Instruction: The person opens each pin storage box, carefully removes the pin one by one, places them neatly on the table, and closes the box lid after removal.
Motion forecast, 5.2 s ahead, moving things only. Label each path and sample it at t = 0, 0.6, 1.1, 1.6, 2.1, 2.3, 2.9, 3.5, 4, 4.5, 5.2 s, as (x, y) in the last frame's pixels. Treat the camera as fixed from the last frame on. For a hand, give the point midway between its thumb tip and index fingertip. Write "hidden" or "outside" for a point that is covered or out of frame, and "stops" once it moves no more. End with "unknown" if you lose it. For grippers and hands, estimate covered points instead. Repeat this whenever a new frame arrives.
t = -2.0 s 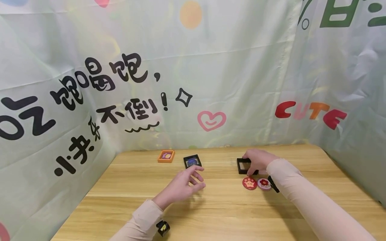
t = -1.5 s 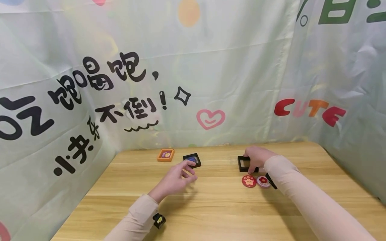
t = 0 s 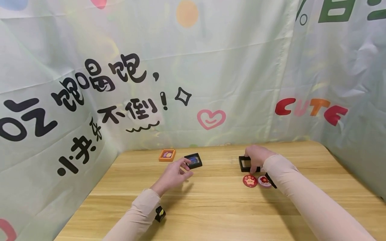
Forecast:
left hand: (195, 170) (192, 167) (190, 163) (190, 163) (190, 163) (190, 163) (190, 162) (190, 164) stops
right hand: (252, 168) (252, 169) (235, 161) (216, 161) (205, 164) (204, 166) stops

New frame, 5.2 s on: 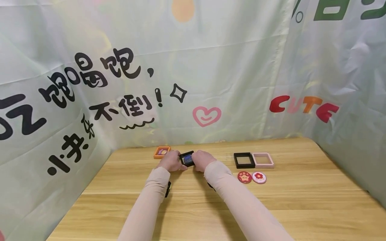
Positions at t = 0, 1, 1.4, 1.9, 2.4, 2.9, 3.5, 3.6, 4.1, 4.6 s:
black hinged display box: (188, 159) (191, 165) (193, 169) (200, 173) (204, 171) (207, 172) stops
round blue pin: (188, 159) (191, 165) (193, 169) (200, 173) (203, 171) (207, 172) stops
left hand: (186, 164) (190, 169) (192, 173) (198, 176) (201, 175) (204, 176) (205, 176) (206, 176) (206, 176) (209, 175)
right hand: (199, 166) (202, 171) (205, 176) (214, 184) (212, 173) stops

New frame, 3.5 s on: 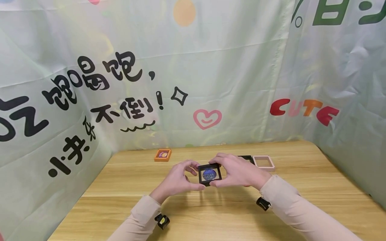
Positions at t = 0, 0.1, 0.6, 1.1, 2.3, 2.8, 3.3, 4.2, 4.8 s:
left hand: (206, 179) (206, 179) (206, 178) (209, 177) (211, 178) (211, 180) (213, 180) (213, 178) (215, 183)
right hand: (213, 175) (213, 176) (213, 175) (212, 173) (211, 175) (213, 178) (216, 181) (216, 179) (217, 184)

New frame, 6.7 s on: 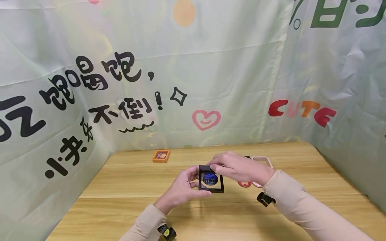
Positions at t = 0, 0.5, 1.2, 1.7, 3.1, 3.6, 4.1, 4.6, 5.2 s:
black hinged display box: (211, 179) (213, 178) (214, 178) (215, 177) (215, 177) (212, 175) (210, 172) (206, 169) (204, 166)
round blue pin: (210, 179) (211, 182) (213, 182) (214, 183) (214, 183) (211, 181) (209, 178) (204, 175) (204, 172)
left hand: (214, 182) (215, 185) (215, 185) (216, 187) (216, 187) (214, 186) (211, 183) (207, 180) (206, 176)
right hand: (213, 169) (222, 167) (216, 165) (216, 163) (219, 163) (218, 161) (218, 157) (224, 155) (211, 171)

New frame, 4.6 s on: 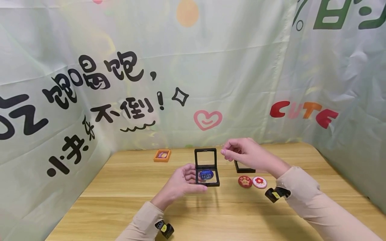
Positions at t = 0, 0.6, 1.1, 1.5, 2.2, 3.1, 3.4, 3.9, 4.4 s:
black hinged display box: (207, 169) (205, 166) (203, 165) stops
round blue pin: (206, 175) (205, 172) (204, 171) (205, 172) (207, 169) (222, 168) (227, 173) (229, 177) (230, 178)
left hand: (208, 180) (207, 177) (206, 177) (207, 177) (206, 178) (200, 175) stops
right hand: (226, 156) (212, 171) (206, 176) (205, 177) (206, 174) (221, 171) (227, 177) (231, 182) (232, 182)

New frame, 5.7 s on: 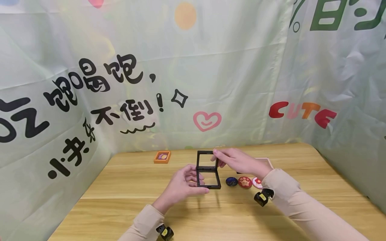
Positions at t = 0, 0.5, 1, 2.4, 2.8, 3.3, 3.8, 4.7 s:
right hand: (216, 158) (213, 160) (214, 164) (210, 174) (210, 174) (210, 175) (211, 176) (211, 178)

